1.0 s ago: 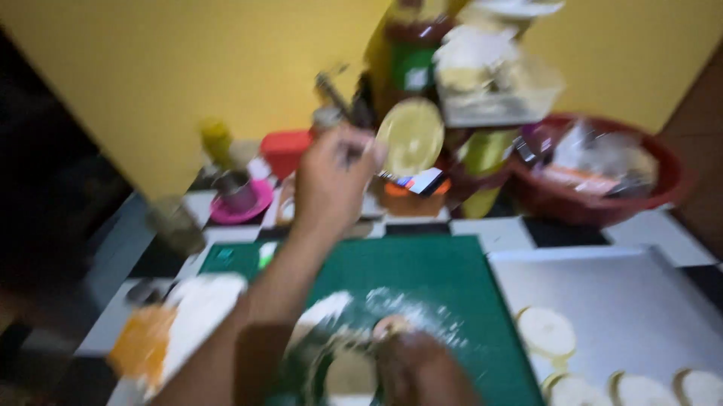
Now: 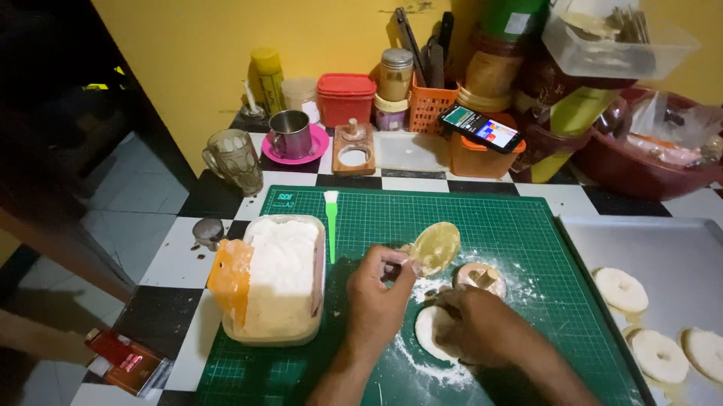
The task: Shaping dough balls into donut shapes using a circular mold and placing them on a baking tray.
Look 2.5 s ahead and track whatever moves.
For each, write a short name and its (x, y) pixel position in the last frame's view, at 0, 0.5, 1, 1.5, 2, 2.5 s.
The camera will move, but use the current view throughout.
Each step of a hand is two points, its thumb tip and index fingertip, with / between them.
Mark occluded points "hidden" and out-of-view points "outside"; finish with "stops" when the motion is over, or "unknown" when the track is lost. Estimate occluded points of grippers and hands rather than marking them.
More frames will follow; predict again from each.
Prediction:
round yellow liner with tab: (436, 247) (435, 261) (449, 290) (448, 277) (452, 286) (449, 286)
donut-shaped dough piece: (441, 333) (474, 300) (463, 283) (462, 270) (465, 278) (460, 278)
left hand: (416, 264)/(411, 262) (421, 281)/(424, 274) (443, 301)/(437, 269) (444, 296)/(432, 260) (450, 292)/(439, 272) (423, 269)/(429, 264)
right hand: (440, 332)/(432, 310) (464, 304)/(464, 296) (454, 276)/(441, 269) (461, 257)/(457, 236) (458, 263)/(457, 268) (468, 249)/(455, 262)

